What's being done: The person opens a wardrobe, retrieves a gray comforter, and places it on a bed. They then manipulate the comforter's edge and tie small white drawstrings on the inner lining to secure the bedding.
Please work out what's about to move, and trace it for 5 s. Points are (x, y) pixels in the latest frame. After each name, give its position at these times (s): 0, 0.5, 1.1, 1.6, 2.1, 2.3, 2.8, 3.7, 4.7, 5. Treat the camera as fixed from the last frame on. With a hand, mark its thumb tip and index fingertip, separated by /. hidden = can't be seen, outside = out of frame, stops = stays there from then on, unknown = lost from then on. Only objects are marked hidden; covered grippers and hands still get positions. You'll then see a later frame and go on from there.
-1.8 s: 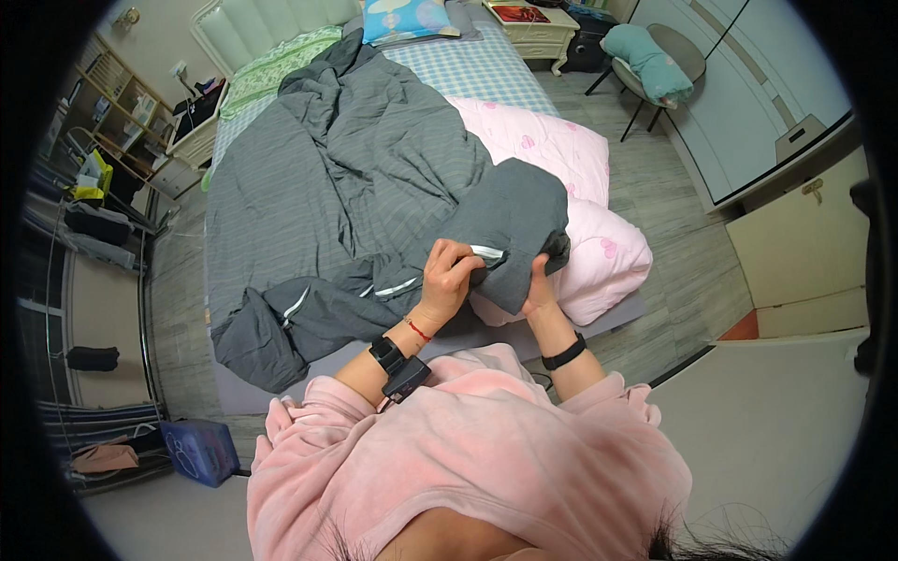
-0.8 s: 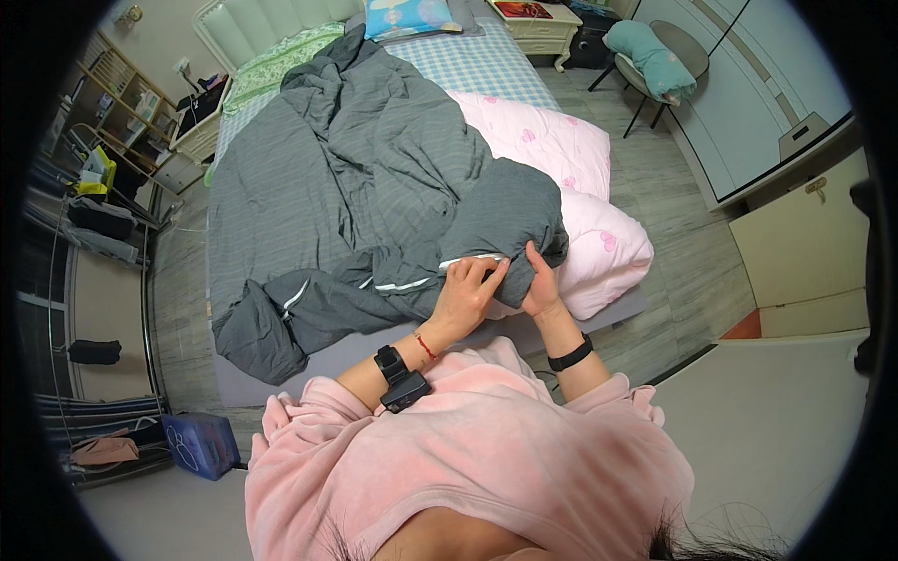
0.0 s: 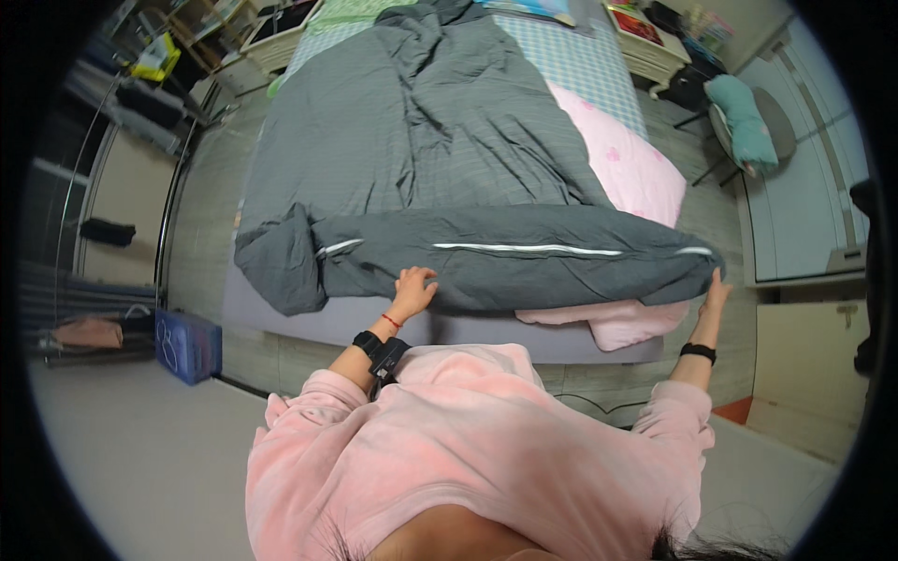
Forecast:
gray comforter with yellow-green inner: (428, 175) (398, 176) (331, 166) (226, 190) (305, 161) (348, 162) (365, 164) (322, 151) (400, 166) (376, 165)
left hand: (433, 286)/(432, 276) (342, 286)/(334, 285) (300, 276)/(291, 266) (160, 272)/(175, 265) (193, 183)/(209, 170) (311, 239)/(316, 234) (338, 247)/(341, 258) (318, 257)/(302, 275) (373, 220)/(404, 224) (317, 213)/(338, 210)
right hand: (721, 268)/(725, 275) (487, 245)/(494, 225) (321, 317)/(323, 313) (253, 279)/(246, 258) (332, 238)/(307, 241) (368, 289)/(354, 290) (384, 290)/(397, 289) (308, 294)/(318, 290) (502, 395)/(501, 360) (476, 387)/(482, 356)

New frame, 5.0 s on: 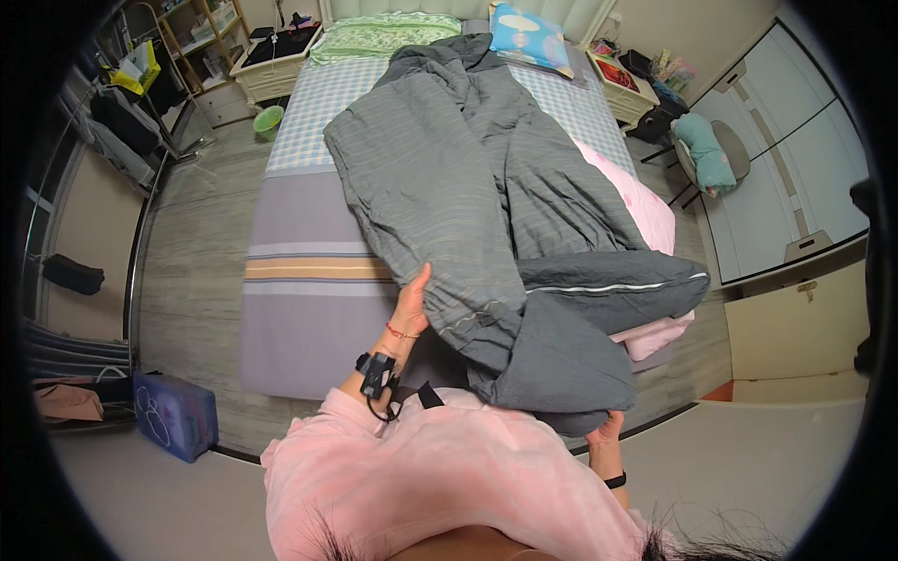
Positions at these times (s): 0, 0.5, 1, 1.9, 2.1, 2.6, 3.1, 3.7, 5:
gray comforter with yellow-green inner: (491, 217) (482, 223) (495, 224) (495, 224) (494, 224) (494, 220) (521, 227) (528, 234) (504, 244)
left hand: (427, 266)/(444, 263) (396, 293)/(402, 288) (415, 318)/(392, 273) (406, 311)/(414, 297) (413, 315)/(420, 300) (418, 326)/(421, 305) (406, 344)/(413, 313) (425, 365)/(416, 341) (429, 393)/(442, 377)
right hand: (609, 400)/(598, 377) (580, 402)/(572, 375) (527, 310)/(501, 305) (466, 348)/(469, 343) (460, 350)/(466, 341) (461, 348)/(462, 343) (439, 358)/(441, 360) (437, 384)/(439, 385) (434, 374)/(436, 377)

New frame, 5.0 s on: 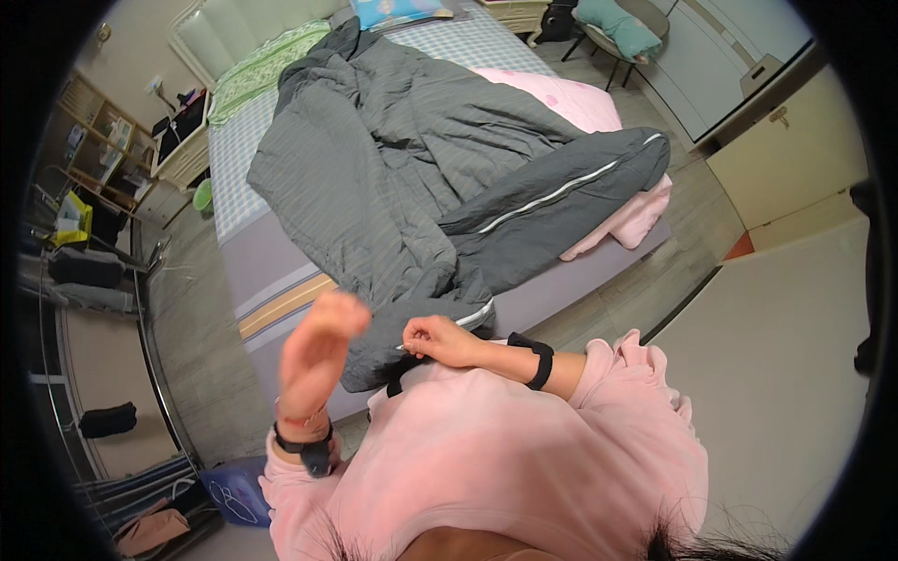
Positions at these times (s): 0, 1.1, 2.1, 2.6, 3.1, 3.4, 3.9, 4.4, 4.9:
gray comforter with yellow-green inner: (414, 196) (410, 190) (394, 187) (383, 204) (378, 215) (380, 210) (372, 204) (384, 207) (375, 211)
left hand: (339, 366)/(349, 347) outside (397, 330)/(382, 318) (256, 401)/(239, 401) (172, 440)/(176, 440) (244, 378)/(241, 383) (417, 295)/(411, 288) (412, 314)/(408, 307) (390, 312)/(402, 314)
right hand: (405, 346)/(410, 348) (407, 344)/(410, 345) (421, 325)/(425, 327) (424, 305)/(429, 309) (467, 252)/(470, 258) (460, 263)/(463, 269) (444, 283)/(449, 288) (445, 293)/(448, 297) (458, 270)/(458, 275)

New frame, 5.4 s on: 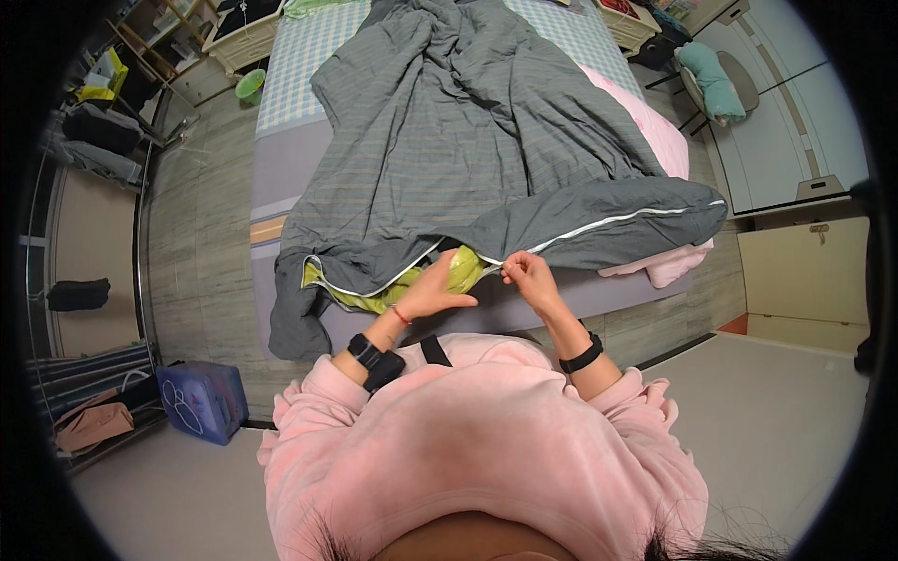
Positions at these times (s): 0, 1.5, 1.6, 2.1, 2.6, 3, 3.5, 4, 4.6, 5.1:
gray comforter with yellow-green inner: (463, 168) (544, 161) (537, 158) (594, 161) (597, 163) (594, 161) (581, 145) (560, 139) (593, 148) (597, 154)
left hand: (474, 301)/(466, 264) (242, 291)/(243, 298) (276, 282)/(281, 288) (612, 260)/(598, 259) (591, 263)/(576, 266) (577, 271)/(569, 275) (563, 221)/(564, 215) (552, 206)/(554, 198) (572, 234)/(574, 222) (592, 233)/(596, 218)
right hand: (506, 263)/(503, 268) (657, 244)/(655, 246) (644, 244)/(641, 246) (626, 255)/(623, 257) (617, 248)/(618, 250) (615, 258)/(619, 257) (582, 312)/(588, 305) (625, 173)/(635, 171) (677, 231)/(685, 218) (698, 239)/(678, 219)

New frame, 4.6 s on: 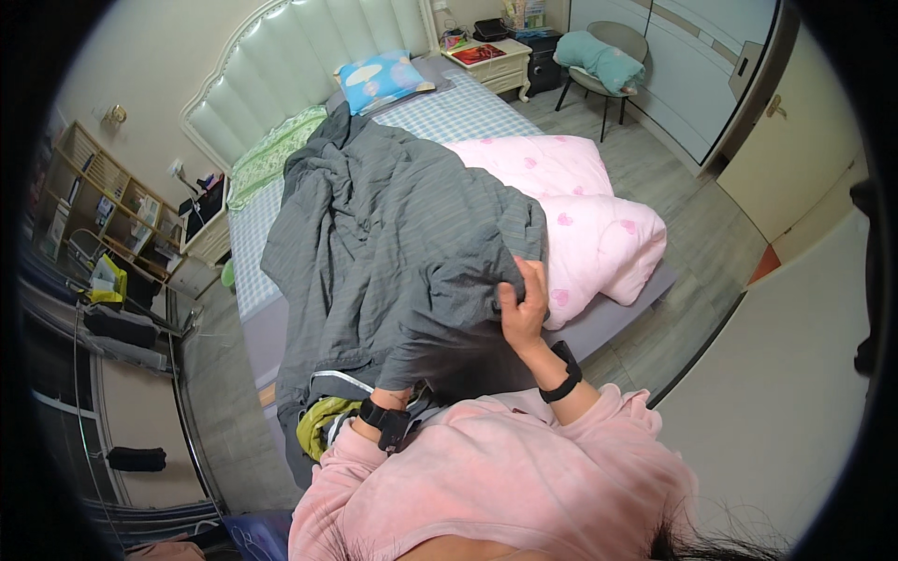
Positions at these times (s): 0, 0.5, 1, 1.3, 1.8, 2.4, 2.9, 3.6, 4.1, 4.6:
gray comforter with yellow-green inner: (390, 258) (390, 263) (388, 262) (387, 262) (383, 264) (381, 268) stops
left hand: (434, 331)/(442, 316) (448, 321)/(456, 303) (441, 325)/(447, 305) (445, 334)/(450, 313) (434, 346)/(433, 320) (442, 341)/(442, 331) (401, 344)/(411, 326) (437, 354)/(438, 347) (441, 344)/(447, 342) (430, 341)/(438, 340)
right hand: (500, 280)/(511, 258) (528, 273)/(502, 266) (497, 303)/(492, 293) (470, 328)/(476, 290) (453, 338)/(432, 324) (454, 325)/(457, 304) (507, 293)/(511, 282) (451, 323)/(453, 327) (468, 310)/(466, 315) (464, 308)/(464, 308)

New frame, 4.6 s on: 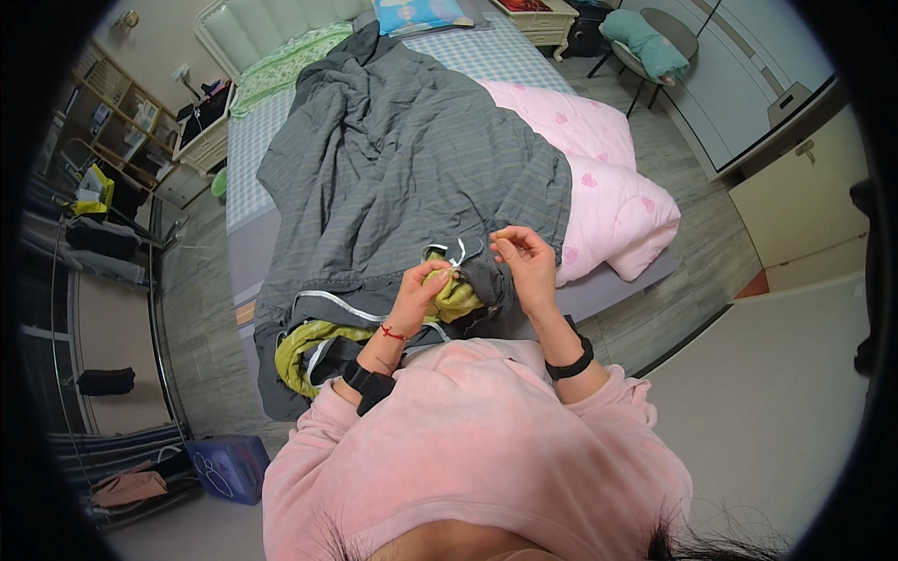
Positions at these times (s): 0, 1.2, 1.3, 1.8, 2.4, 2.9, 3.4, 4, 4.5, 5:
left hand: (448, 273)/(455, 273) (450, 273)/(451, 269) (449, 274)/(448, 269) (449, 277)/(456, 281) (456, 282)/(460, 289) (456, 285)/(455, 289) (453, 287)/(453, 291) stops
right hand: (494, 243)/(493, 243) (466, 279)/(468, 270) (465, 279)/(467, 272) (466, 279)/(467, 272) (466, 288)/(471, 285) (465, 293)/(468, 286) (467, 299)/(468, 289) stops

